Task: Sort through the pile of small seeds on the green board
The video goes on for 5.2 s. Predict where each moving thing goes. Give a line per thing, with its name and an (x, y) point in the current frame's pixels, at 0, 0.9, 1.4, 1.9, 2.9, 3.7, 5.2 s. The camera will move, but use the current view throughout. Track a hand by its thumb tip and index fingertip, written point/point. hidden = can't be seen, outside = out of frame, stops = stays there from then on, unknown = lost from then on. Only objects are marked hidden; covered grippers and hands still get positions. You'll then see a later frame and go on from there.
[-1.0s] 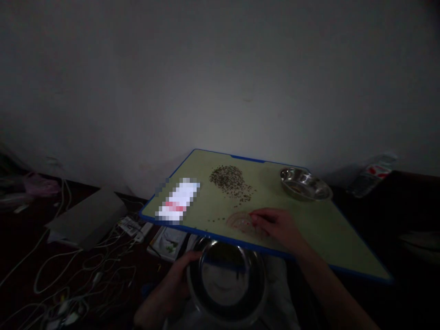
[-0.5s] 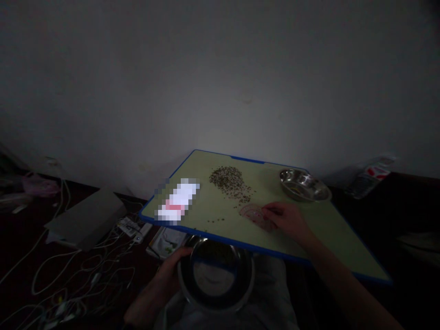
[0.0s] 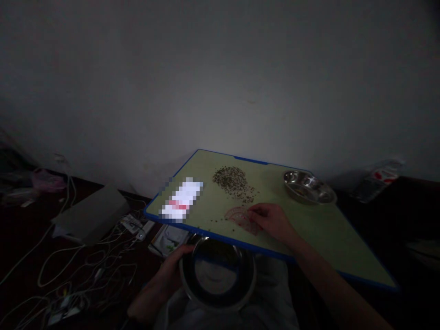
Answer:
round steel bowl: (218, 272) (207, 266) (207, 266) (212, 270) (223, 276) (226, 276) (219, 271)
clear pink plastic protractor: (243, 219) (216, 223) (218, 225) (250, 185) (228, 185) (238, 201) (229, 184)
left hand: (196, 247)/(199, 252) (185, 242)/(188, 245) (186, 241)/(189, 250) unknown
right hand: (251, 213)/(247, 216) (223, 216)/(220, 218) (224, 218)/(221, 221) (260, 180)/(261, 183) (230, 184)/(232, 186) (244, 198)/(246, 200) (236, 185)/(234, 186)

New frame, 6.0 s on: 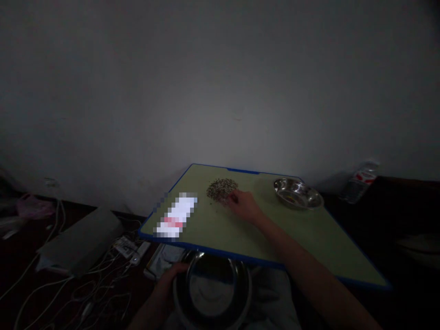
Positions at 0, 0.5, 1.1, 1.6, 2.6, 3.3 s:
round steel bowl: (212, 288) (213, 288) (213, 289) (213, 288) (202, 283) (198, 282)
clear pink plastic protractor: (224, 198) (225, 199) (224, 199) (220, 202) (217, 206) (209, 235)
left hand: (192, 265)/(195, 268) (192, 265)/(192, 269) (191, 265)/(196, 271) (190, 265)/(195, 268) (185, 260)/(187, 266) (178, 259)/(183, 263)
right hand: (229, 200)/(230, 201) (230, 200)/(230, 202) (229, 201)/(228, 202) (227, 200)/(225, 200) (223, 202)/(221, 203) (214, 228)/(214, 231)

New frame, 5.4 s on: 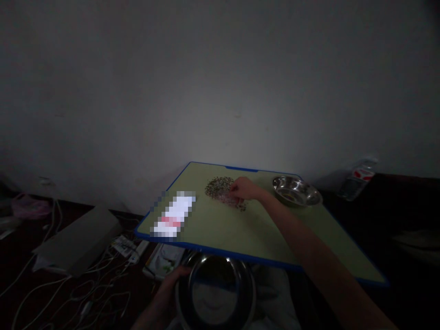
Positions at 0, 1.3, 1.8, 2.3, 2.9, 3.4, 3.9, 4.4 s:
clear pink plastic protractor: (230, 196) (226, 205) (242, 187) (254, 198) (249, 203) (248, 204) (246, 206) (244, 206)
right hand: (231, 195)/(234, 201) (229, 203)/(230, 207) (247, 185)/(246, 188) (258, 196)/(259, 198) (255, 202)/(256, 205) (253, 203)/(255, 206) (252, 203)/(252, 206) (250, 204)/(249, 207)

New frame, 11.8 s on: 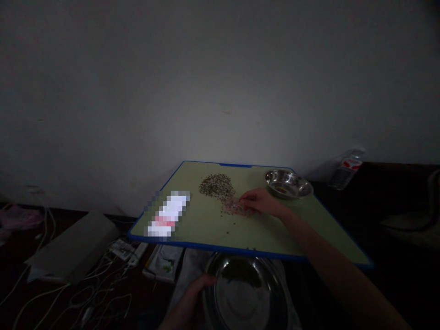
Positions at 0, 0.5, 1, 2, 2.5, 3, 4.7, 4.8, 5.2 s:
round steel bowl: hidden hidden (243, 293) (244, 293) hidden hidden (234, 290) stops
clear pink plastic protractor: (236, 206) (236, 207) (234, 210) (233, 212) stops
right hand: (241, 202)/(241, 206) (240, 203)/(239, 206) (238, 204)/(238, 207) (237, 206)/(236, 210) stops

